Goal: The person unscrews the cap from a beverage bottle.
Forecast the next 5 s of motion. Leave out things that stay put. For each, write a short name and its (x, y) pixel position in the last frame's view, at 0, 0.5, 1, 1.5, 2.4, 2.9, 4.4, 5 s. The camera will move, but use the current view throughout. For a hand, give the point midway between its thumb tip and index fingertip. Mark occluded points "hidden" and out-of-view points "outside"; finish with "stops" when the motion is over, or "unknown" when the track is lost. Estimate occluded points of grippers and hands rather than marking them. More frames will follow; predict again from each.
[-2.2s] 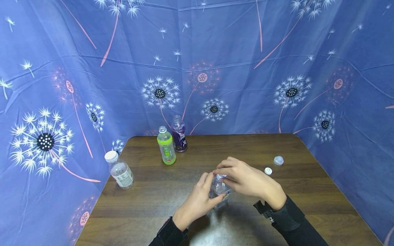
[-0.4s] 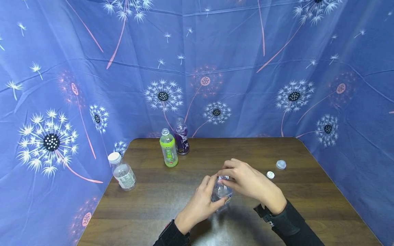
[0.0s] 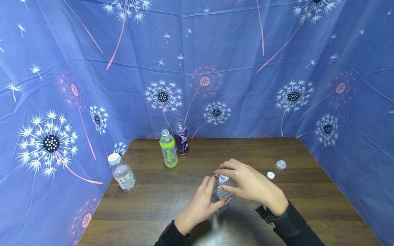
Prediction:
clear bottle with blue label: (222, 195) (221, 195) (221, 194) (222, 194) (222, 194) (222, 194) (150, 182) (115, 191)
plain white bottle cap: (223, 178) (222, 182) (222, 181) (221, 181) (222, 181) (224, 180) (143, 166) (104, 175)
left hand: (225, 190) (225, 189) (225, 189) (225, 189) (226, 189) (225, 190) (146, 176) (107, 184)
right hand: (219, 183) (225, 185) (223, 184) (222, 183) (222, 183) (222, 183) (264, 179) (280, 186)

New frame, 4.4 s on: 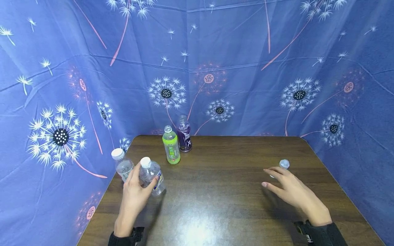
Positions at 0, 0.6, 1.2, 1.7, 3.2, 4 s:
clear bottle with blue label: (153, 178) (118, 186) (114, 187) stops
plain white bottle cap: (145, 162) (107, 170) (103, 172) stops
left hand: (148, 172) (111, 179) (105, 181) (104, 182) (147, 160) (166, 147)
right hand: (266, 178) (282, 186) (285, 188) (285, 189) (284, 192) (285, 193)

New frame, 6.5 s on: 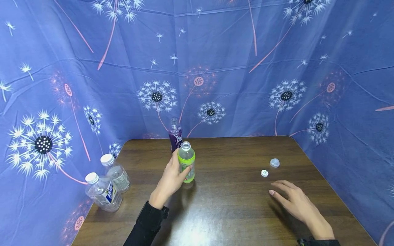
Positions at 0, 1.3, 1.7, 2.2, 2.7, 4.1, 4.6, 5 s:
bottle with green label: (187, 163) (215, 192) stops
white bottle cap with green print: (265, 173) (265, 173) (265, 173) (265, 173) (265, 172) (263, 169) (256, 165) (244, 163)
left hand: (188, 159) (218, 188) stops
right hand: (274, 190) (271, 190) (270, 184) (265, 174) (262, 172) (262, 170) (255, 166) (245, 163)

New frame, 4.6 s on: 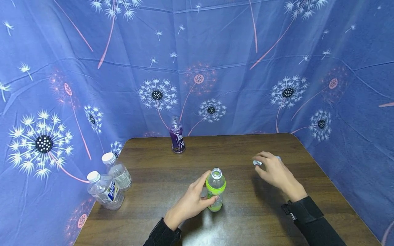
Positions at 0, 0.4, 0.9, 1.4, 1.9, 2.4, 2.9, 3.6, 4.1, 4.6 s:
white bottle cap with green print: (257, 163) (245, 161) (226, 164) (215, 174) stops
right hand: (257, 164) (246, 161) (227, 166) (215, 176) (213, 175) (212, 175) (218, 179) (213, 177) (212, 176) (218, 178)

